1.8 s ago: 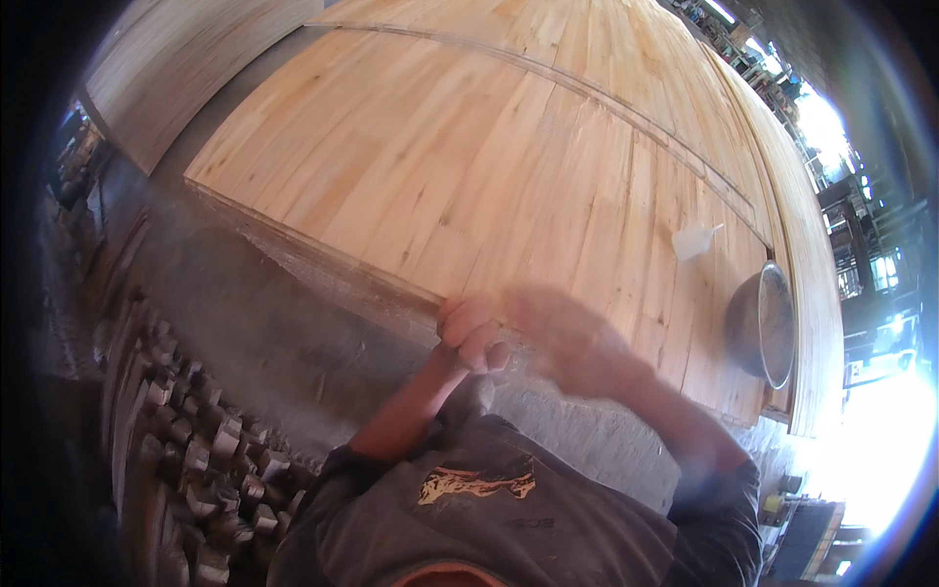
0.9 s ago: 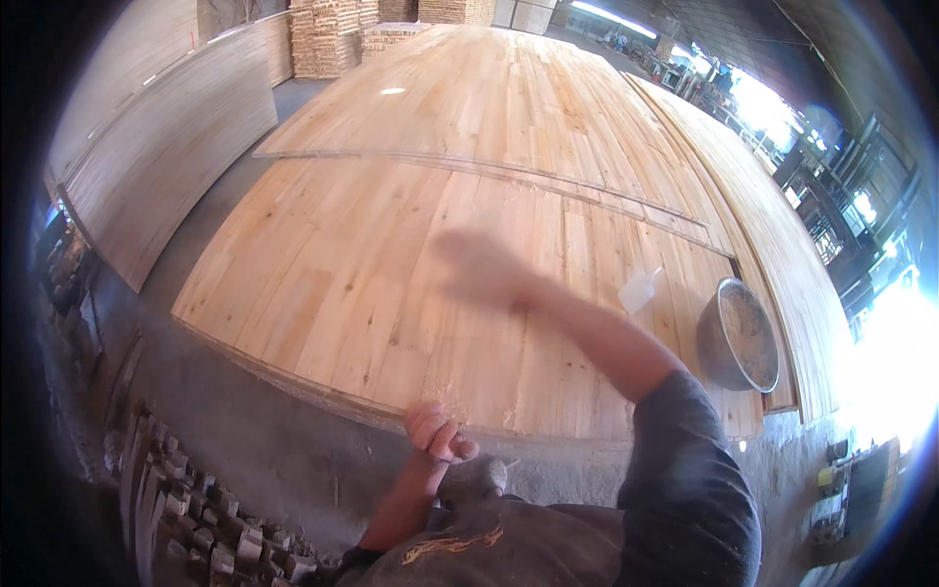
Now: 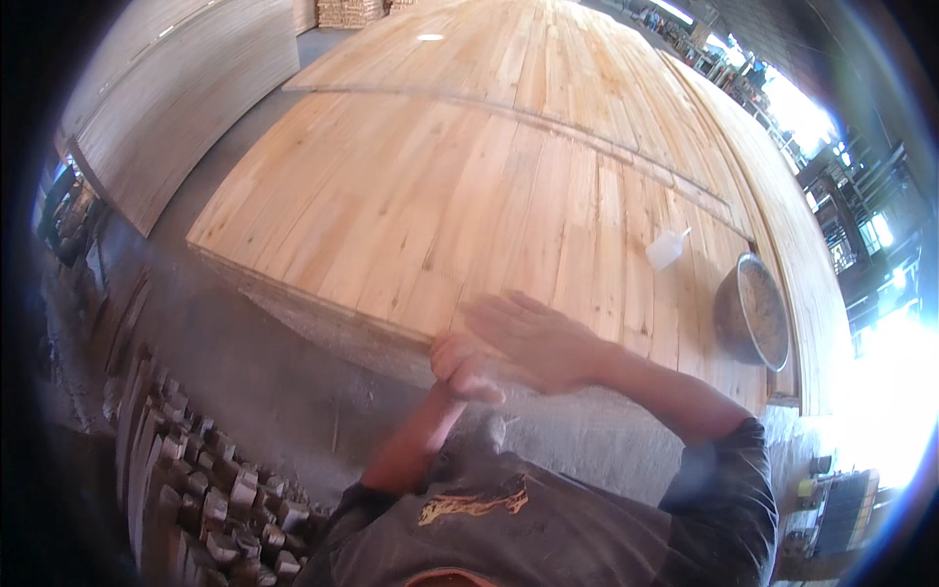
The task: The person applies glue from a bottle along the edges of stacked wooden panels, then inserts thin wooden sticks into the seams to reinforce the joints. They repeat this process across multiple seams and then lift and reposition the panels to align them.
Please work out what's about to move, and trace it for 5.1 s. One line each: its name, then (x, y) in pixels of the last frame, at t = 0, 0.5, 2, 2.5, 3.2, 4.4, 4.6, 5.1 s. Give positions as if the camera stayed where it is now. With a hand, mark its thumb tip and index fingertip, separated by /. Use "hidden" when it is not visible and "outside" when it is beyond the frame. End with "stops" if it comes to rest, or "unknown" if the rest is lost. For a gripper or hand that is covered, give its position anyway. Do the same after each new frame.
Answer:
small white plastic glue bottle: (666, 249) (666, 249) (546, 340) (538, 343) (540, 313) (554, 250) (557, 237) (559, 203)
left hand: (503, 399)/(480, 356) (498, 396)/(474, 358) (516, 377)/(510, 356) (519, 375)/(512, 357) (517, 370)/(510, 358) (514, 379)/(508, 360) stops
right hand: (500, 349)/(481, 298) (432, 232)/(447, 188) (554, 348)/(543, 329) (555, 347)/(543, 335) (554, 319)/(551, 304) (567, 254)/(561, 248) (571, 239)/(563, 236) (564, 207)/(566, 203)

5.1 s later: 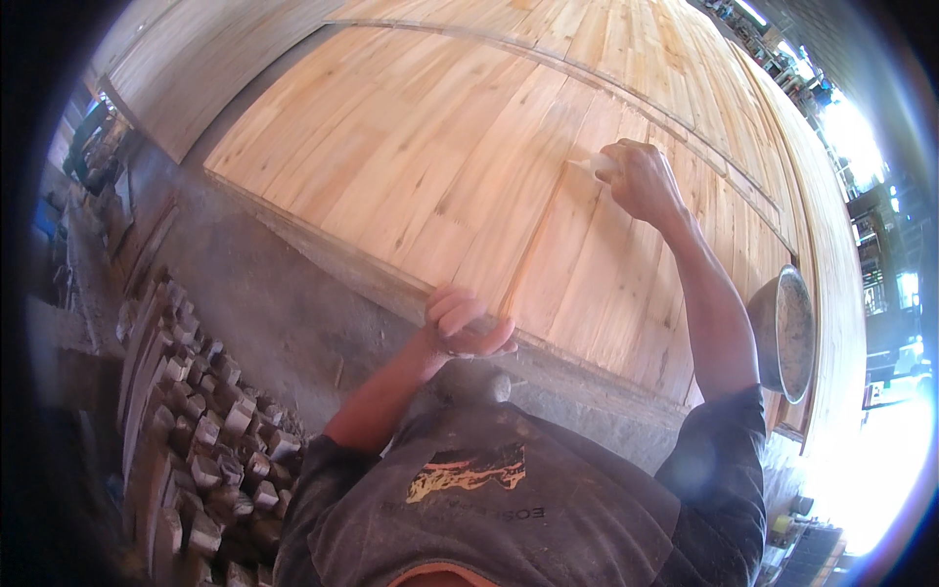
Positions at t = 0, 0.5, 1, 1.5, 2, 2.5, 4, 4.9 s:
small white plastic glue bottle: (600, 166) (611, 142) (615, 118) (617, 104) (643, 91) (688, 284) (683, 301) (683, 301)
left hand: (515, 345)/(512, 326) (514, 341)/(509, 329) (510, 345)/(505, 330) (506, 350)/(498, 333) (505, 341)/(498, 329) (513, 328)/(509, 316) (465, 307)/(506, 282) (482, 315)/(509, 300)
right hand: (605, 170)/(608, 167) (613, 146)/(614, 142) (618, 123)/(618, 119) (620, 108)/(624, 107) (631, 98)/(641, 93) (675, 280)/(694, 266) (794, 281)/(791, 279) (765, 347)/(766, 335)

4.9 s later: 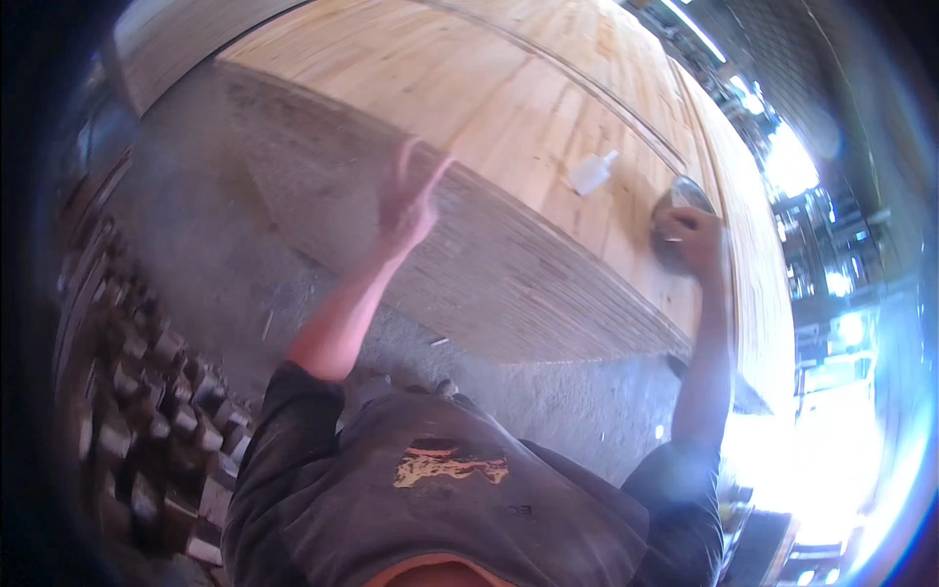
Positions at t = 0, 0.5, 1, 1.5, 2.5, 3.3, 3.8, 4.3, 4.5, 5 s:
small white plastic glue bottle: (590, 175) (590, 175) (590, 175) (572, 151) (660, 271) (629, 256) (629, 249) (631, 236) (631, 229) (631, 216)
left hand: (426, 181)/(453, 149) (421, 190)/(444, 152) (577, 184)/(566, 125) (577, 167)/(562, 150) (596, 304)/(604, 266) (595, 299)/(599, 275) stops
right hand: (670, 223)/(669, 217) (573, 242)/(582, 205) (585, 203)/(604, 185) (588, 195)/(609, 181) (650, 279)/(659, 260) (639, 262)/(633, 246) (642, 253)/(633, 241) (650, 242)/(636, 233) (647, 237)/(637, 228) (639, 226)/(636, 219)

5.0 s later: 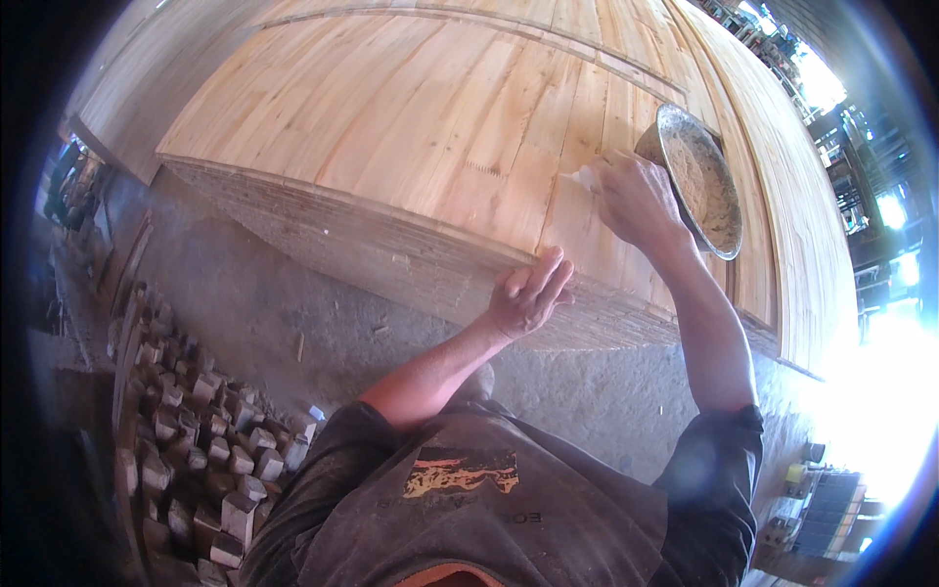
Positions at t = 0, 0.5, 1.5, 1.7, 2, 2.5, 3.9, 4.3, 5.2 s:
small white plastic glue bottle: (590, 178) (574, 255) (717, 302) (715, 301) (713, 301) (711, 307) (711, 301) (715, 308) (716, 299)
left hand: (570, 294)/(569, 264) (563, 293)/(557, 266) (569, 290)/(554, 250) (565, 287)/(547, 248) (557, 283)/(532, 242) (535, 275)/(535, 242) (556, 279)/(550, 243) (555, 281)/(548, 246) (564, 280)/(556, 242)
right hand: (606, 188)/(601, 180) (568, 262)/(586, 242) (707, 298)/(730, 300) (704, 297)/(727, 298) (699, 296)/(724, 291) (696, 303)/(721, 295) (701, 298)/(724, 287) (702, 304)/(724, 295) (707, 293)/(727, 285)

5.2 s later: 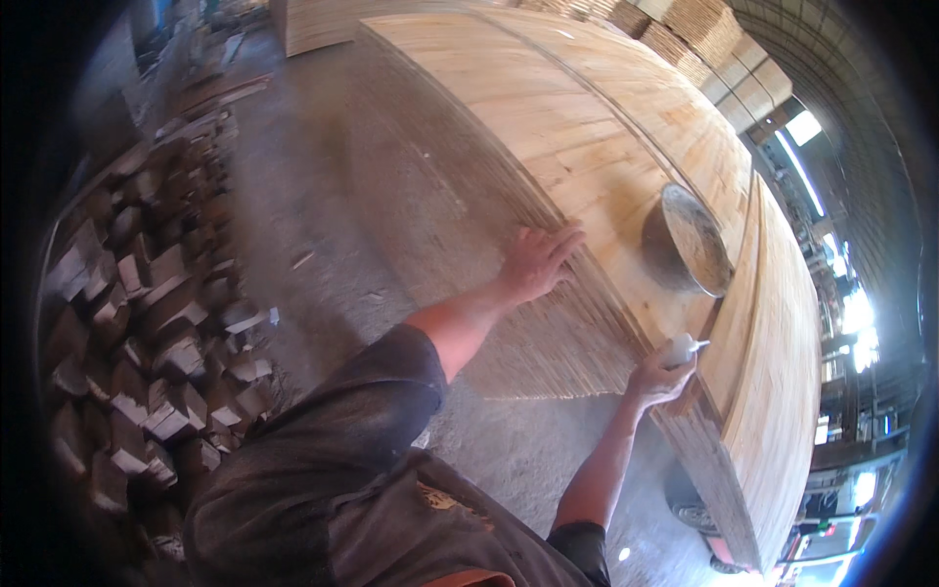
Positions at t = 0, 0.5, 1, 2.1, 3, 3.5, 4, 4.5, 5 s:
small white plastic glue bottle: (679, 351) (678, 352) (686, 356) (675, 356) (543, 148) (455, 111) (365, 99) (351, 87) (353, 93)
left hand: (567, 279)/(580, 236) (574, 280)/(586, 237) (582, 282)/(594, 243) (474, 142)/(469, 133) (424, 82)/(420, 67) (377, 68)/(374, 75) (361, 88)/(358, 89) (362, 91)/(365, 87) (365, 94)/(372, 94)
right hand: (673, 342)/(692, 345) (679, 339)/(700, 347) (689, 347)/(709, 361) (685, 364)/(696, 384) (575, 196)/(594, 209) (482, 158)/(503, 163) (375, 144)/(393, 141) (357, 130)/(377, 125) (359, 135)/(379, 129)

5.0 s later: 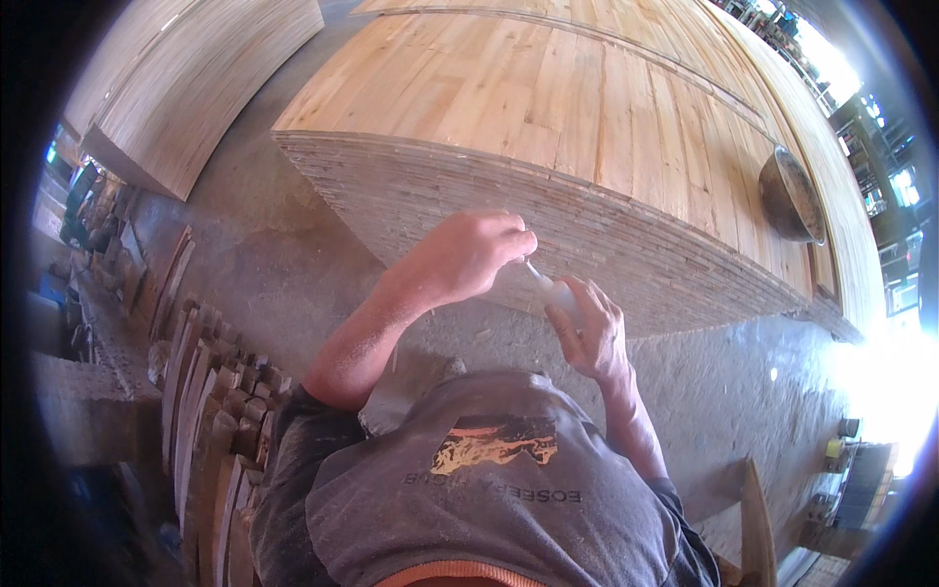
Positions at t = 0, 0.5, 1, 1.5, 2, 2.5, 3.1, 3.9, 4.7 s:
small white plastic glue bottle: (560, 299) (559, 300) (565, 299) (550, 293) (585, 251) (702, 165) (707, 158) stops
large glued wooden panel: (565, 100) (565, 100) (565, 100) (565, 100) (565, 100) (565, 100) (565, 100) (580, 109) (556, 74)
thin wooden stick: (525, 258) (524, 258) (523, 234) hidden hidden hidden hidden hidden hidden
left hand: (512, 257)/(522, 251) (499, 253)/(517, 249) (507, 264)/(517, 256) (486, 263)/(497, 261) (518, 211)/(533, 198) (462, 136)/(464, 106) (447, 121)/(455, 105) (453, 67)/(448, 69) (452, 59)/(448, 64)
right hand: (550, 308)/(560, 282) (551, 309)/(560, 280) (555, 308)/(556, 289) (540, 311)/(543, 282) (575, 267)/(577, 251) (706, 190)/(722, 178) (720, 195)/(718, 190) (709, 182)/(707, 182) (704, 140)/(705, 146)

